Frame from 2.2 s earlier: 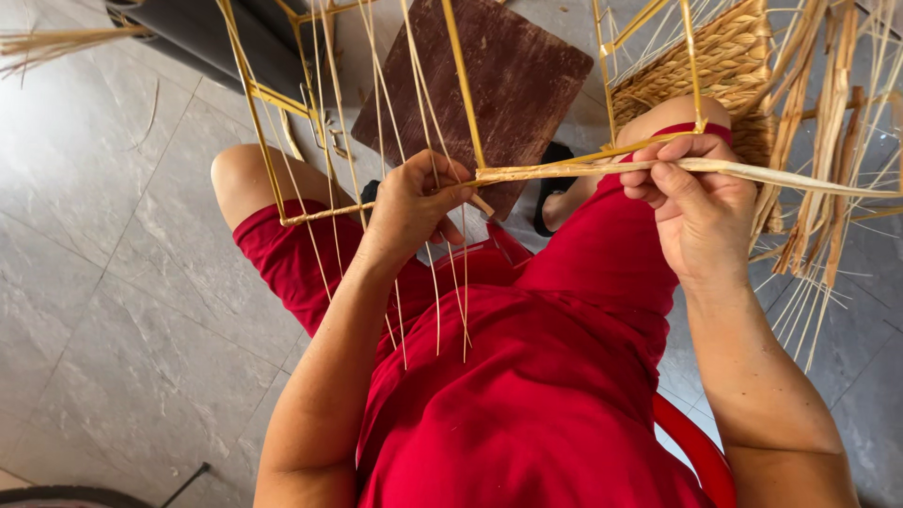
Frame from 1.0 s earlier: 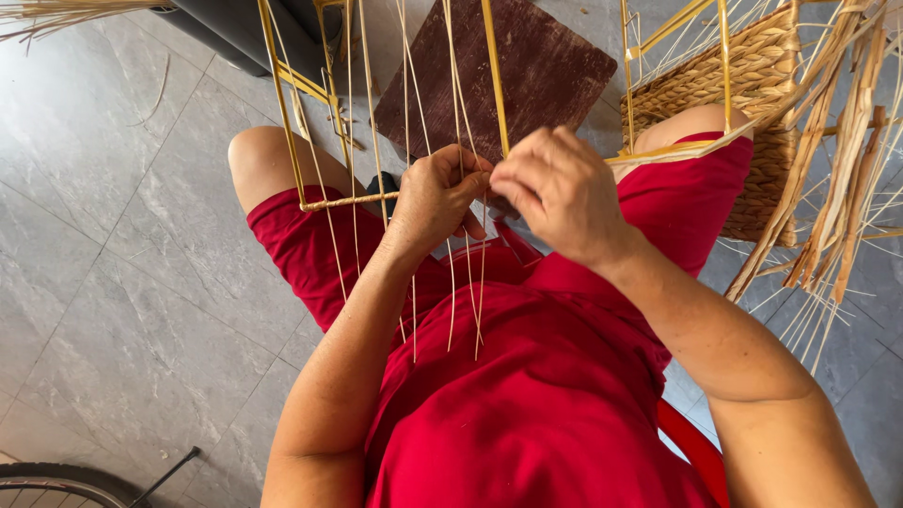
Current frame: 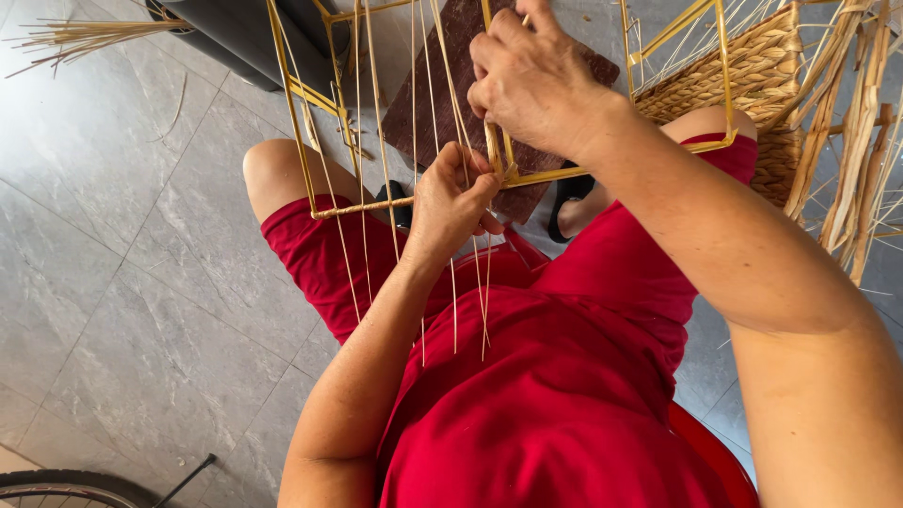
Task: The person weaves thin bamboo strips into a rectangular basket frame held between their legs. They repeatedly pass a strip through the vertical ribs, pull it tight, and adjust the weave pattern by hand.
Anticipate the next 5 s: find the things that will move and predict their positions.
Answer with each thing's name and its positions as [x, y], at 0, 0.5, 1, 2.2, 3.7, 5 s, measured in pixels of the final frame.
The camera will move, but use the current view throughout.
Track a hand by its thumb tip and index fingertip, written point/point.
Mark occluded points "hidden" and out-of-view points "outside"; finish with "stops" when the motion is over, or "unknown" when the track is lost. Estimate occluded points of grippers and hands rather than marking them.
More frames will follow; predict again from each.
yellow wire basket frame: [494, 92] [489, 52] [468, 40] [472, 52] [489, 61] [482, 53]
flat dried fiber strip: [488, 113] [508, 38] outside [500, 15] [592, 51] [524, 32]
left hand: [495, 173]/[482, 173] [494, 170]/[488, 167] [481, 185]/[466, 180] [475, 180]/[470, 184] [504, 192]/[495, 178] [494, 179]/[479, 175]
right hand: [488, 104]/[491, 105] [507, 185]/[504, 166] [492, 182]/[499, 173] [486, 224]/[492, 211] [629, 23]/[567, 31] [508, 243]/[504, 206]

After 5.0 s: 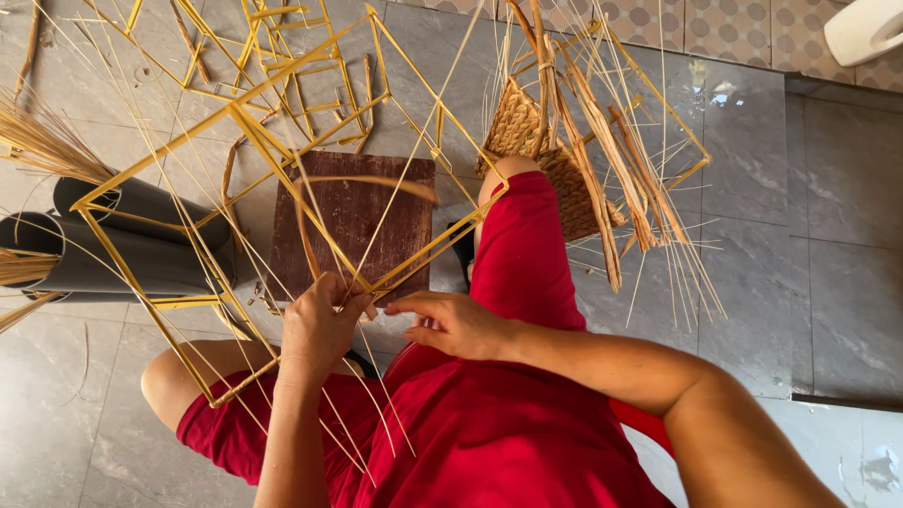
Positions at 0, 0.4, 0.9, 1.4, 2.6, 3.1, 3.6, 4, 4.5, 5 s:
yellow wire basket frame: [308, 206] [307, 210] [309, 211] [317, 214] [324, 221] stops
flat dried fiber strip: [332, 178] [313, 243] [417, 313] [469, 251] [352, 193] [298, 207] [330, 198] [326, 195] [324, 247] [426, 306]
left hand: [368, 290]/[356, 293] [365, 296]/[357, 294] [338, 276]/[331, 277] [364, 297]/[357, 285] [374, 292]/[356, 282] [378, 293]/[370, 286] [370, 297]/[372, 287] [374, 286]/[359, 275] [373, 299]/[365, 284] [372, 303]/[364, 288]
right hand: [407, 335]/[388, 307] [379, 325]/[369, 317] [416, 309]/[417, 319] [489, 250]/[465, 266] [357, 251]/[360, 237] [340, 255]/[343, 240] [415, 292]/[408, 283] [398, 318]/[385, 301] [416, 289]/[413, 293] [444, 295]/[442, 299]

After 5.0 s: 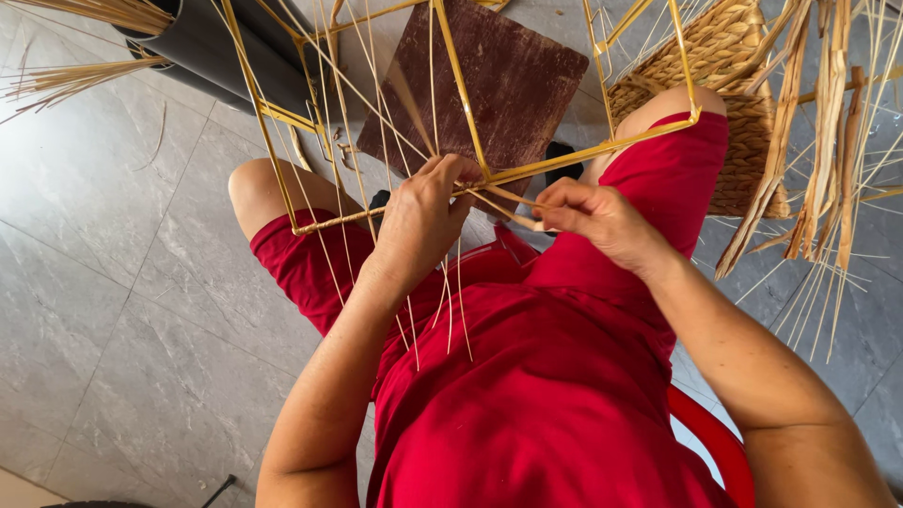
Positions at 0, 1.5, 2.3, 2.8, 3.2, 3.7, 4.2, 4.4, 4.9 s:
yellow wire basket frame: [460, 82] [457, 79] [461, 86] [464, 84] [460, 75] [439, 44] [431, 42] [432, 45] [428, 34]
flat dried fiber strip: [522, 220] [509, 200] [523, 241] [628, 214] [553, 70] [523, 41] [488, 5] [476, 6] [464, 9]
thin bamboo stick: hidden hidden hidden hidden hidden hidden [858, 177] [859, 166] outside
left hand: [470, 195]/[470, 176] [495, 186]/[496, 166] [464, 231]/[447, 223] [492, 223]/[477, 217] [461, 193]/[462, 176] [490, 169]/[479, 163] [475, 168]/[467, 175] [477, 167]/[471, 172] [475, 164]/[469, 155]
right hand: [544, 216]/[537, 219] [515, 204]/[505, 211] [542, 261]/[534, 278] [636, 226]/[619, 222] [588, 32]/[594, 30] outside [893, 137]/[902, 138] [848, 150]/[861, 155] outside

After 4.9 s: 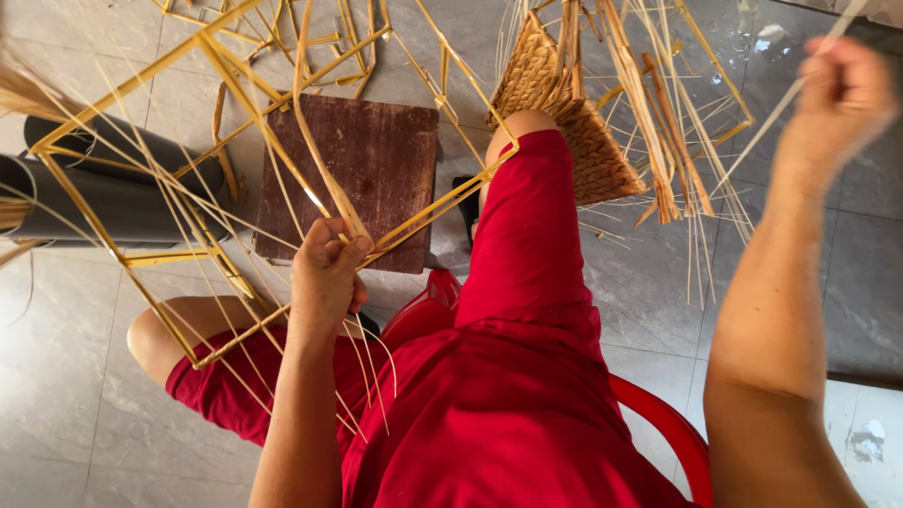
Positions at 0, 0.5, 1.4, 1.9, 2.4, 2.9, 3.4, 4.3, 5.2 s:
yellow wire basket frame: [275, 144] [301, 163] [313, 174] [318, 177] [317, 177] [313, 173] [317, 177] [317, 179] [310, 174]
flat dried fiber strip: [299, 113] [335, 154] [335, 167] [339, 171] [337, 171] [342, 165] [448, 247] [368, 167] [380, 160]
thin bamboo stick: [804, 78] [573, 84] [364, 204] [394, 250] [393, 248] [389, 246] [395, 251] stops
left hand: [363, 237]/[357, 230] [375, 230]/[371, 225] [375, 228]/[357, 212] [375, 230]/[341, 183] [369, 232]/[353, 191] [372, 230]/[382, 228] [376, 227]/[379, 231] [388, 222]/[386, 236] [391, 221]/[392, 235]
right hand: [809, 60]/[808, 49] [664, 14]/[646, 20] [411, 183]/[413, 190] [413, 266]/[415, 283] [421, 289]/[421, 305] [375, 223]/[371, 211] [456, 249]/[463, 262] [433, 247]/[420, 210] [490, 68]/[463, 128]

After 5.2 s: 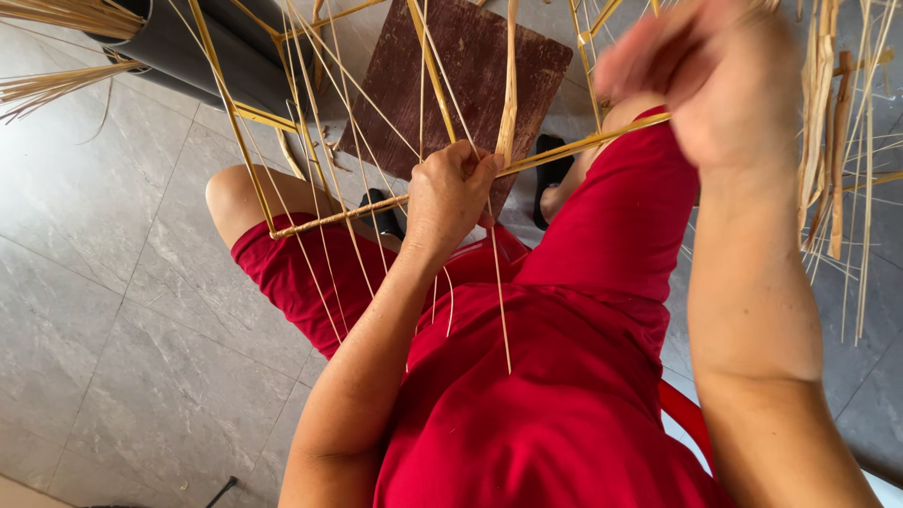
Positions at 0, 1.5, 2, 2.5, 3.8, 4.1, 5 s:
yellow wire basket frame: [433, 78] [417, 50] [411, 44] [411, 41] [432, 75] stops
flat dried fiber strip: [511, 85] [527, 65] [484, 47] [483, 45] [486, 77] [486, 82] [478, 84]
thin bamboo stick: [487, 190] [478, 188] [462, 169] [461, 166] [484, 181] stops
thin bamboo stick: hidden hidden [834, 153] [869, 161] [518, 112] [510, 131] [513, 170]
left hand: [499, 155]/[491, 171] [496, 165]/[499, 162] [487, 156]/[488, 168] [485, 157]/[487, 169] [500, 148]/[495, 151] [502, 147]/[496, 152] [495, 148]/[494, 127]

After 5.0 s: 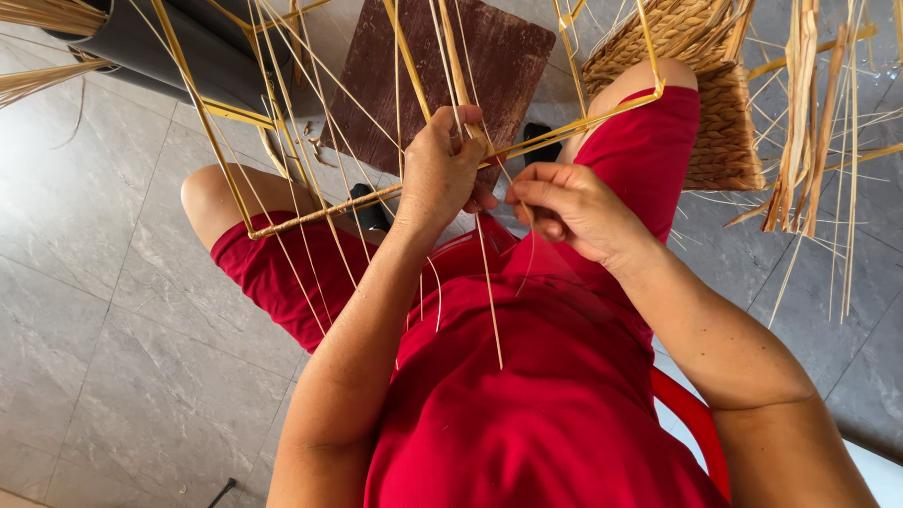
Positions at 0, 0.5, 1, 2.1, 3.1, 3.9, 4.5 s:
yellow wire basket frame: [412, 68] [410, 68] [407, 64] [406, 61] [404, 59] [402, 53] [397, 48]
flat dried fiber strip: [457, 71] [423, 78] [420, 94] [597, 169] [522, 121] [560, 29] [527, 48]
left hand: [477, 136]/[475, 115] [478, 138]/[490, 139] [483, 133]/[487, 144] [482, 156]/[490, 141] [498, 164]/[479, 150] [493, 163]/[488, 131] [506, 134]/[504, 150]
right hand: [526, 181]/[519, 196] [506, 213]/[502, 227] [490, 137]/[485, 134] [578, 159]/[573, 181] [519, 150]/[515, 150] [602, 14]/[563, 26] outside/[820, 3]

